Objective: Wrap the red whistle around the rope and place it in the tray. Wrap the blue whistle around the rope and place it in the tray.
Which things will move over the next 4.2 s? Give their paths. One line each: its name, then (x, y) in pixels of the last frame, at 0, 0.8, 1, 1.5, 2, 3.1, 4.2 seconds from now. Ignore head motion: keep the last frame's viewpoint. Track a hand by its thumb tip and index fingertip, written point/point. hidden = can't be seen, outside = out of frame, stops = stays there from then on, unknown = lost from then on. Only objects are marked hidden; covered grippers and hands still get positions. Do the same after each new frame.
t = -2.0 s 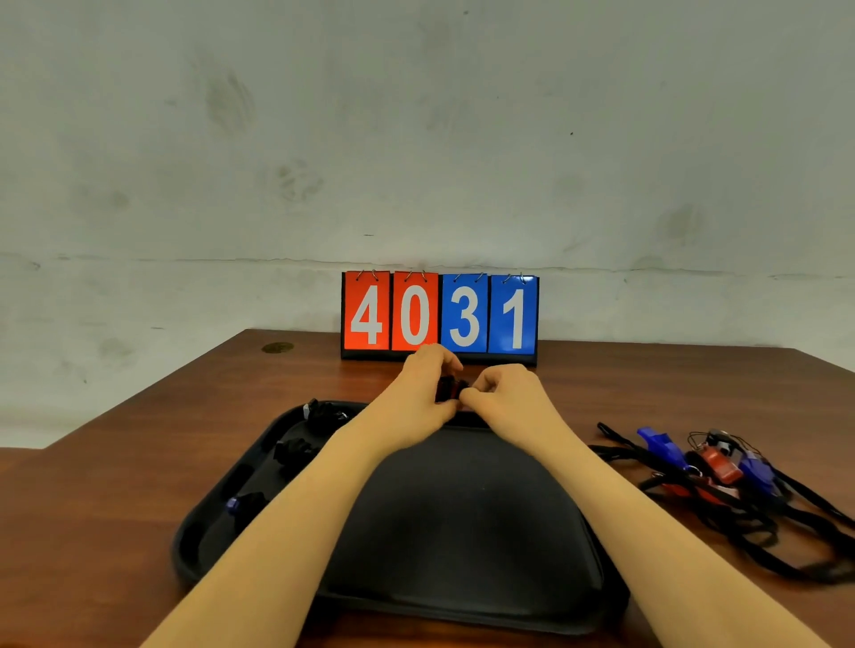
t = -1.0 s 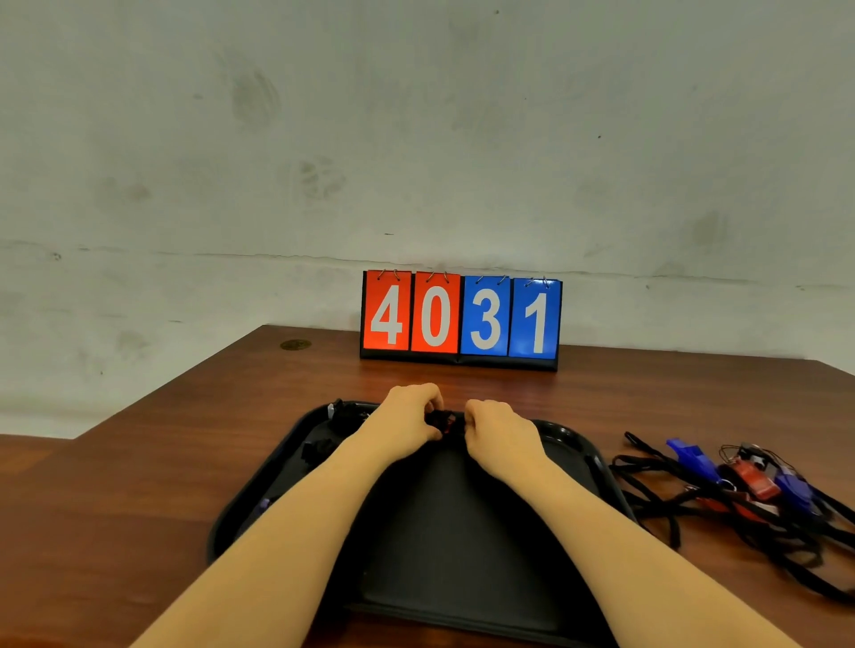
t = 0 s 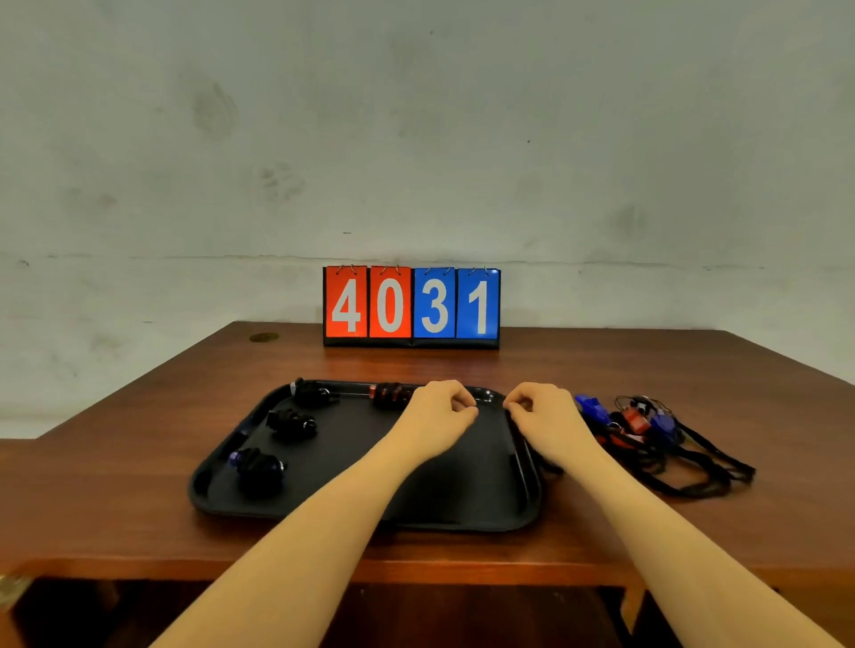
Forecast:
blue whistle with black lanyard: (664, 425) (666, 423) (654, 428) (558, 421) (528, 412) (428, 346) (424, 349)
left hand: (476, 406)/(477, 400) (540, 388)/(542, 394) (514, 359)/(519, 364) (476, 375)/(482, 376) (496, 385)/(492, 356) (442, 332)/(440, 337) (424, 354)/(419, 328)
right hand: (510, 399)/(501, 404) (553, 386)/(547, 383) (536, 393)/(534, 394) (547, 380)/(517, 369) (519, 349)/(507, 340) (454, 368)/(439, 350) (476, 324)/(462, 325)

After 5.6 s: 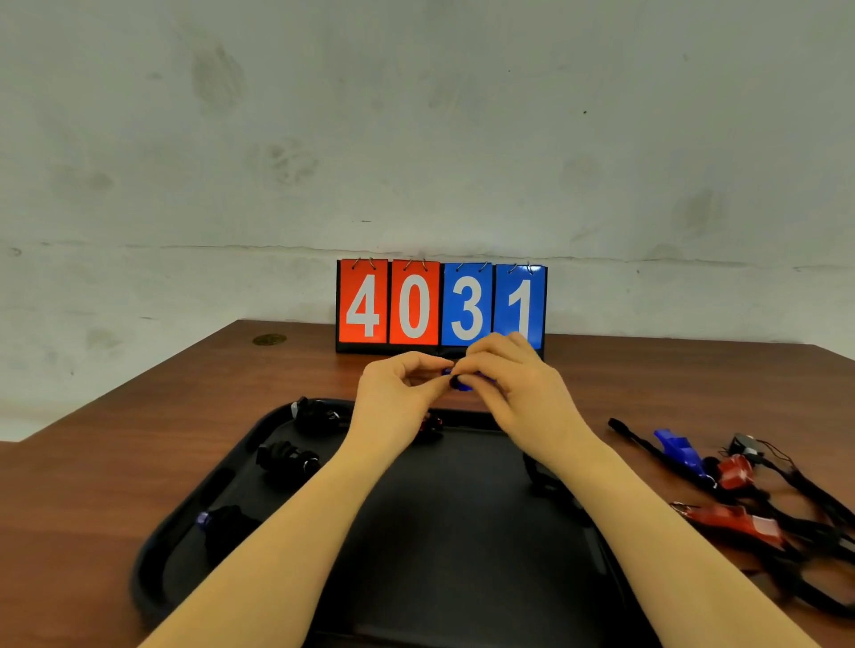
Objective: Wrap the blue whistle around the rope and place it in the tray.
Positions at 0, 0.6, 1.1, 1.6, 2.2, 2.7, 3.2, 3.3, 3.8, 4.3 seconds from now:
blue whistle with black lanyard: (457, 379) (490, 401) (502, 380) (462, 347) (453, 369) (476, 398) (484, 373) (475, 360) (447, 358) (463, 377)
left hand: (454, 375)/(460, 358) (473, 399)/(473, 382) (478, 397)/(477, 378) (448, 362)/(439, 348) (445, 375)/(444, 360) (454, 397)/(465, 378) (455, 383)/(461, 362) (449, 372)/(451, 355) (421, 359)/(426, 342) (437, 372)/(450, 354)
right hand: (465, 370)/(454, 368) (478, 371)/(477, 362) (488, 382)/(476, 380) (468, 373)/(459, 384) (469, 364)/(466, 365) (478, 367)/(470, 362) (487, 372)/(476, 369) (477, 376)/(469, 377) (456, 392)/(442, 390) (478, 362)/(465, 350)

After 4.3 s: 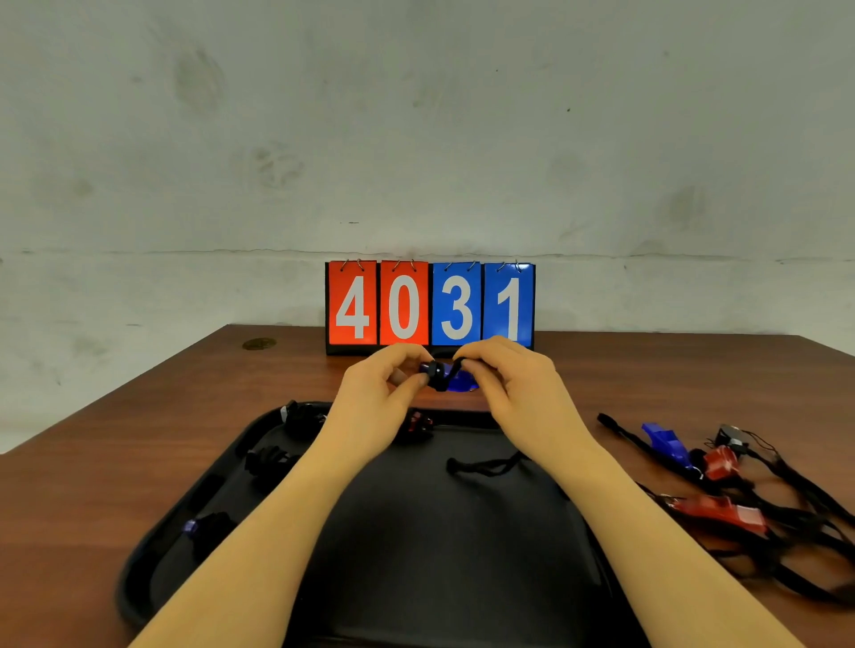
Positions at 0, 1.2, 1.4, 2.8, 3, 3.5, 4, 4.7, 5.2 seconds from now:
blue whistle with black lanyard: (450, 377) (439, 356) (427, 363) (451, 357) (440, 356) (427, 371) (447, 383) (459, 363) (448, 353)
left hand: (425, 372)/(437, 355) (418, 363)/(414, 352) (406, 365)/(405, 353) (425, 371)/(423, 354) (418, 365)/(413, 354) (408, 369)/(408, 356) (425, 379)/(431, 365) (432, 374)/(434, 357) (427, 368)/(423, 356)
right hand: (464, 362)/(452, 350) (451, 383)/(440, 384) (449, 389)/(437, 387) (461, 376)/(448, 378) (452, 382)/(440, 381) (455, 381)/(441, 368) (469, 366)/(459, 356) (479, 352)/(473, 348) (467, 358)/(462, 356)

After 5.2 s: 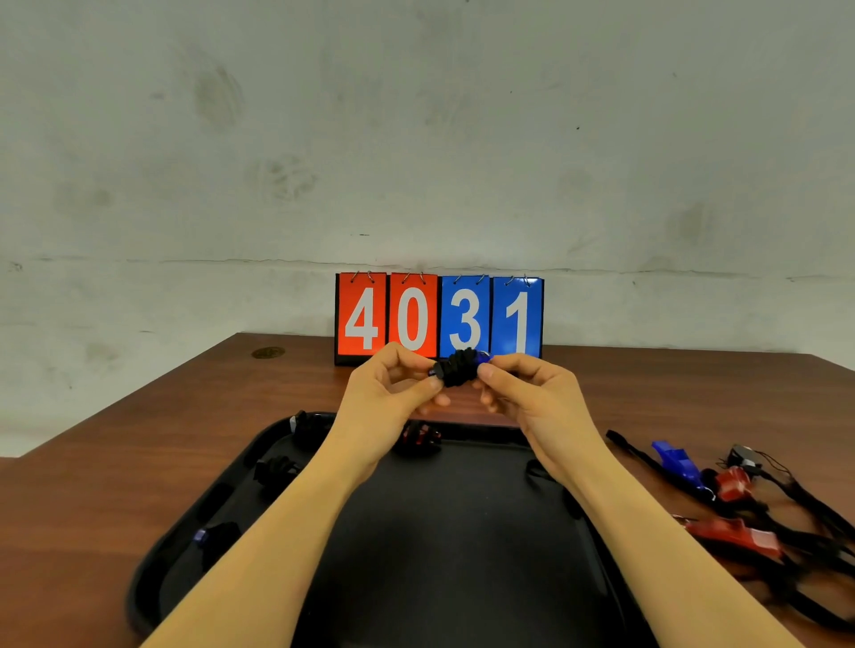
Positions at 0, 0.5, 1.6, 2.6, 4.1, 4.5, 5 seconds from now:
blue whistle with black lanyard: (460, 366) (457, 384) (448, 390) (442, 395) (449, 409) (444, 402) (440, 403)
left hand: (438, 381)/(435, 368) (458, 391)/(450, 361) (465, 403)/(449, 381) (455, 381)/(458, 368) (457, 383)/(463, 392) (450, 386)/(457, 385) (446, 383)/(449, 375)
right hand: (479, 371)/(474, 369) (477, 381)/(469, 373) (466, 387)/(466, 373) (463, 393)/(453, 381) (456, 405)/(461, 398) (455, 402)/(455, 396) (452, 398)/(444, 386)

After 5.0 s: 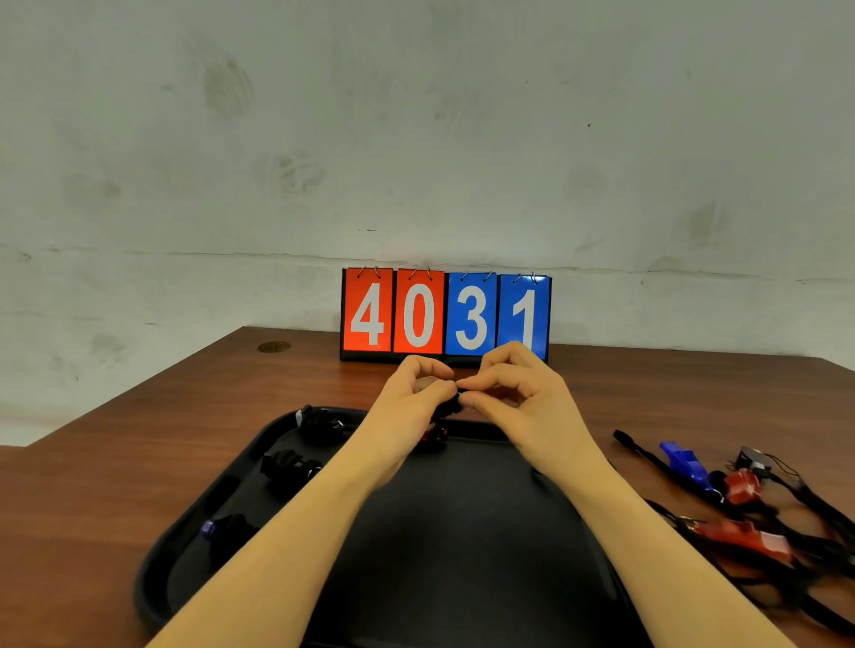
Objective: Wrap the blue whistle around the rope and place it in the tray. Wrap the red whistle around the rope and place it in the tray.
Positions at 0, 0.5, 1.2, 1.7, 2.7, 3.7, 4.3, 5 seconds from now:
blue whistle with black lanyard: (449, 399) (442, 391) (457, 393) (455, 379) (413, 486) stops
left hand: (454, 380)/(457, 372) (458, 379)/(465, 371) (468, 397)/(469, 373) (472, 382)/(464, 352) (417, 492)/(424, 455) (587, 499)/(592, 482) (612, 454)/(619, 444) (515, 421)/(520, 431)
right hand: (460, 394)/(452, 382) (462, 393)/(456, 389) (474, 394)/(472, 398) (473, 389)/(482, 391) (435, 495)/(441, 490) (627, 477)/(631, 462) (630, 441)/(613, 438) (607, 437)/(580, 426)

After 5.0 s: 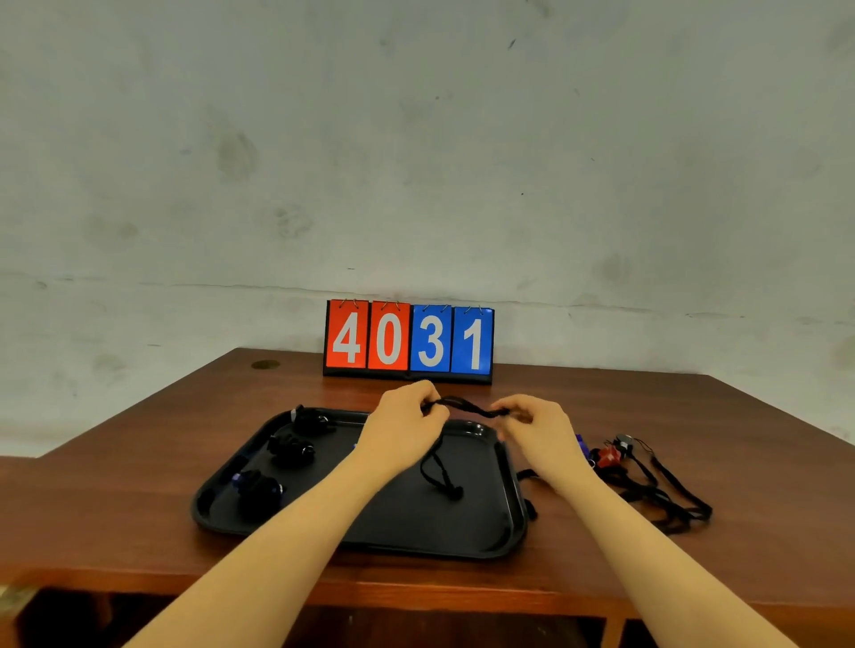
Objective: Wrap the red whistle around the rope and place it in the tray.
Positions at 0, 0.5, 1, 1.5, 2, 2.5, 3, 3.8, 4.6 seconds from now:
red whistle with black lanyard: hidden (527, 469) (534, 472) (462, 479) (427, 393) (415, 382) (416, 376) (411, 375) (414, 369)
left hand: (442, 402)/(444, 408) (453, 410)/(460, 407) (507, 418)/(505, 422) (471, 379)/(473, 384) (443, 401)/(445, 381) (422, 368)/(411, 366) (416, 365)/(412, 362) (395, 373)/(403, 361) (398, 379)/(405, 365)
right hand: (504, 415)/(487, 408) (497, 392)/(483, 375) (510, 386)/(494, 370) (460, 427)/(464, 442) (452, 360)/(441, 366) (445, 369)/(440, 371) (430, 382)/(418, 368) (433, 373)/(428, 377) (451, 369)/(441, 358)

